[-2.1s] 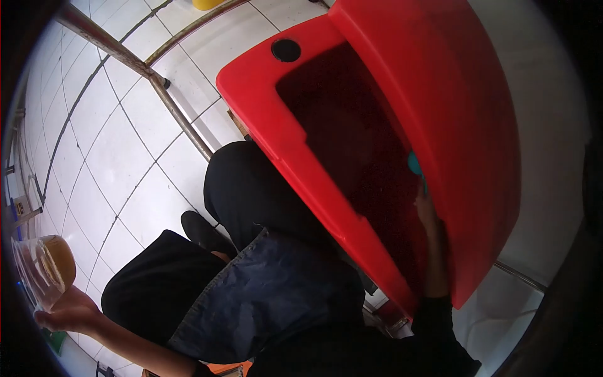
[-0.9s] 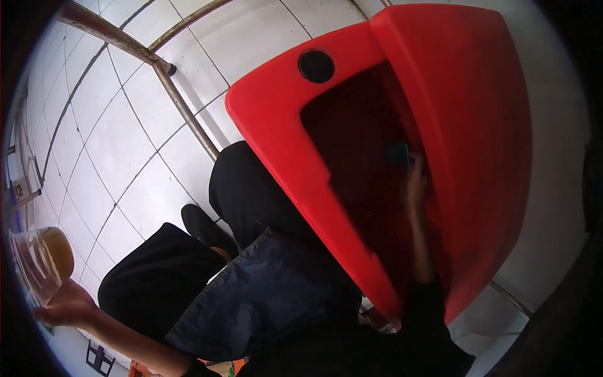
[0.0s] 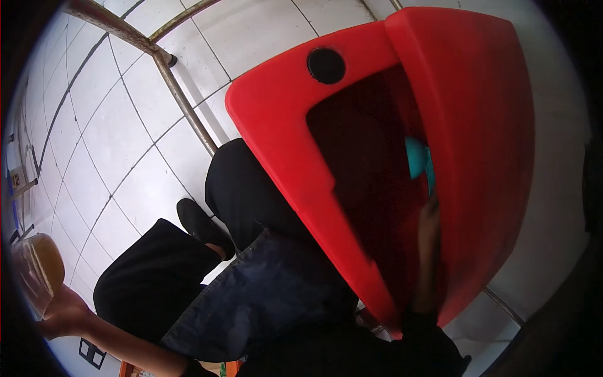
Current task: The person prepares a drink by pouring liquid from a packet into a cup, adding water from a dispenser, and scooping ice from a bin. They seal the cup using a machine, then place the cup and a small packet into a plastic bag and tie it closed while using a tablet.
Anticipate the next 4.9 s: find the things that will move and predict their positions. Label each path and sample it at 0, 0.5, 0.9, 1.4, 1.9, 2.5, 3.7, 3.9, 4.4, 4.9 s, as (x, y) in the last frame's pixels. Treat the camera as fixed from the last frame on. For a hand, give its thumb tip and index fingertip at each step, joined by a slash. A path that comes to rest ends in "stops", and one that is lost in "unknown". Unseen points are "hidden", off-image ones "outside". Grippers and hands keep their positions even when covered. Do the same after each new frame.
clear plastic cup of tea: (38, 270) (38, 271) (38, 272) (37, 274) (36, 272) (37, 277) (43, 281) (43, 281) (50, 277) (57, 270)
teal plastic scoop: (417, 157) (415, 145) (401, 156) (394, 117) (403, 125) (409, 173) (389, 105) (395, 103) (409, 108) (395, 115)
right hand: (429, 206)/(434, 191) (424, 176)/(429, 161) (418, 184)/(422, 174) (414, 148)/(414, 140) (421, 147)/(423, 138) (411, 167)/(411, 158) (395, 113)/(394, 99) (397, 104)/(394, 95) (415, 114)/(408, 108) (383, 134)/(395, 113)

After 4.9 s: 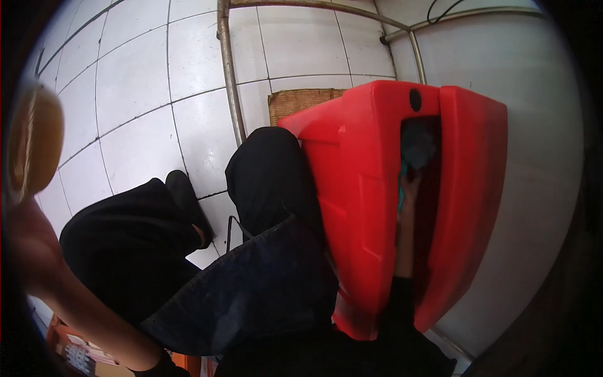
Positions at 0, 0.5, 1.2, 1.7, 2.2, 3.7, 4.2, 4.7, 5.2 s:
clear plastic cup of tea: (35, 141) (33, 113) hidden (388, 106) (465, 272) (434, 299) (435, 304) (436, 296) (448, 324)
teal plastic scoop: (415, 158) (402, 184) (404, 205) (423, 245) (467, 286) (460, 284) (467, 285) (476, 287) (443, 274)
scoopful of ice cubes: (419, 148) (404, 177) (411, 193) (435, 236) (477, 281) (435, 308) (438, 306) (437, 298) (449, 325)
right hand: (403, 170)/(412, 158) (393, 212)/(407, 193) (395, 238)/(408, 208) (414, 282)/(417, 248) (450, 319)/(463, 288) (459, 315)/(472, 291) (467, 319)/(481, 293) (477, 321)/(493, 297) (462, 308)/(475, 282)

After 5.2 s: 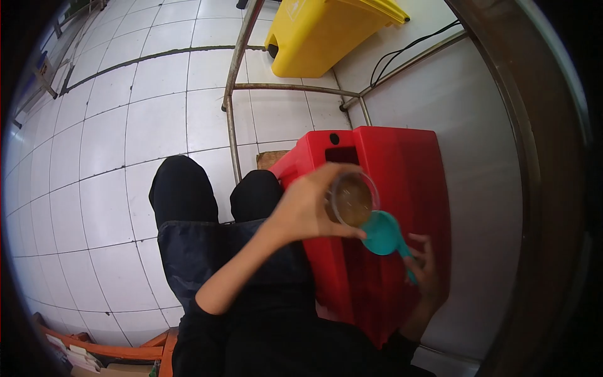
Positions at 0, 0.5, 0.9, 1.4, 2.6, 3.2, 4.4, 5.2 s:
clear plastic cup of tea: (351, 199) (241, 127) (132, 23) hidden hidden hidden hidden hidden
red cooler lid: (407, 215) (402, 224) (347, 224) hidden hidden hidden hidden hidden
scoopful of ice cubes: (352, 200) (240, 126) (131, 22) hidden hidden hidden hidden hidden
left hand: (360, 236)/(358, 172) (266, 158)/(238, 97) (151, 46)/(140, 4) unknown
right hand: (409, 255)/(415, 237) (439, 244)/(450, 246) (398, 242)/(413, 239) (44, 168)/(48, 128) unknown

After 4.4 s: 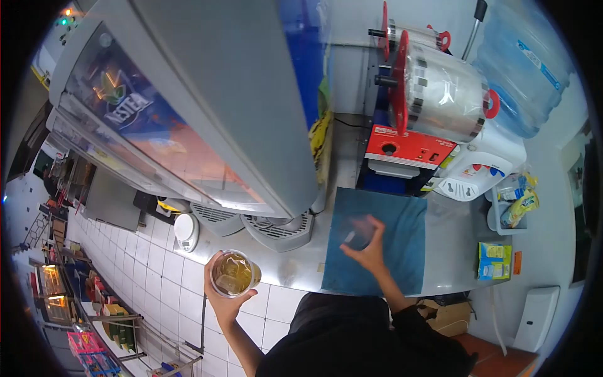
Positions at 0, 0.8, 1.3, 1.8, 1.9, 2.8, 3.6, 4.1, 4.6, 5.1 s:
clear plastic cup of tea: (235, 274) (188, 330) (225, 298) (371, 233) (391, 213) (400, 186) (369, 210) (368, 204) (374, 180) (369, 185)
translucent plastic tumbler: (358, 233) (202, 210) (234, 212) (283, 215) stops
cup sealer sliding metal tray: (393, 170) (393, 170) (393, 170) (395, 192) (397, 199) (398, 206) (376, 217) (377, 211) (385, 182) (379, 191)
roll of sealing film: (445, 94) (445, 94) (445, 94) (445, 94) (445, 94) (445, 94) (438, 95) (438, 108) (464, 72) (450, 97)
left hand: (260, 291)/(219, 254) (205, 332)/(171, 319) (253, 311)/(210, 279) (391, 253)/(361, 207) (409, 233)/(383, 189) (412, 199)/(386, 169) (378, 238)/(378, 238) (378, 229)/(380, 229) (384, 187)/(384, 191) (382, 197)/(383, 200)
right hand: (342, 250)/(366, 220) (195, 217)/(205, 201) (350, 255)/(352, 228) (401, 237)/(405, 219) (398, 254)/(400, 238) (460, 232)/(457, 219) (471, 91)/(475, 51) (482, 107)/(482, 67) (481, 21)/outside (450, 60)/(453, 19)

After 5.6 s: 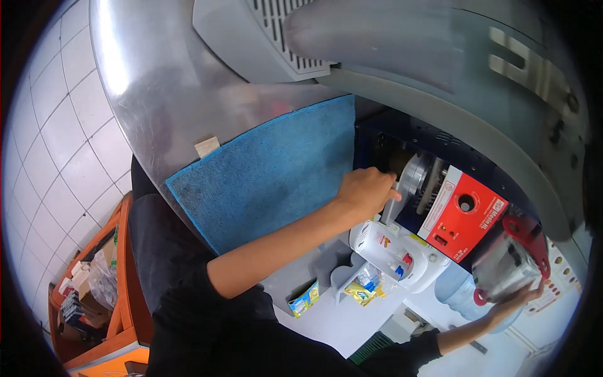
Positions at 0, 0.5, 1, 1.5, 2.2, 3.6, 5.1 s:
clear plastic cup of tea: (403, 171) hidden hidden hidden hidden hidden (451, 274)
cup sealer sliding metal tray: (403, 189) (414, 181) (417, 194) (419, 200) (423, 207) (427, 210) (410, 235)
cup sealer lever with black grip: hidden (514, 266) (490, 297) (425, 331) (419, 317) (521, 266) (521, 266)
roll of sealing film: (507, 267) (510, 262) (510, 262) (510, 262) (510, 262) (512, 257) (514, 252)
left hand: (398, 197)/(384, 189) (408, 177)/(395, 176) (409, 176)/(396, 172) (391, 168)/(382, 166) (411, 172)/(394, 168) (413, 176)/(394, 171) (388, 173)/(369, 164)
right hand: (537, 293)/(544, 275) (523, 261)/(528, 258) (512, 317)/(518, 309) (436, 342)/(434, 339) (442, 343)/(449, 334) (507, 294)/(511, 300) (417, 247)/(439, 267)

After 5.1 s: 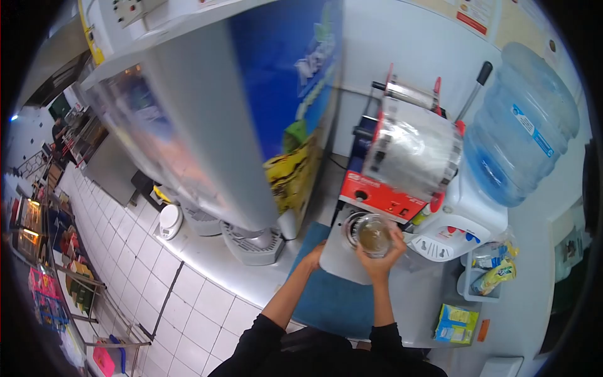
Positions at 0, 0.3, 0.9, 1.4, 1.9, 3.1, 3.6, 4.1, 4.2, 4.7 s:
clear plastic cup of tea: (374, 237) (202, 331) outside hidden hidden hidden hidden hidden hidden hidden
cup sealer sliding metal tray: (351, 247) (260, 306) hidden hidden hidden hidden hidden hidden hidden hidden
left hand: (333, 236)/(340, 236) (216, 318)/(216, 293) outside unknown
right hand: (360, 247)/(390, 234) (218, 344)/(242, 318) outside/(90, 370) unknown

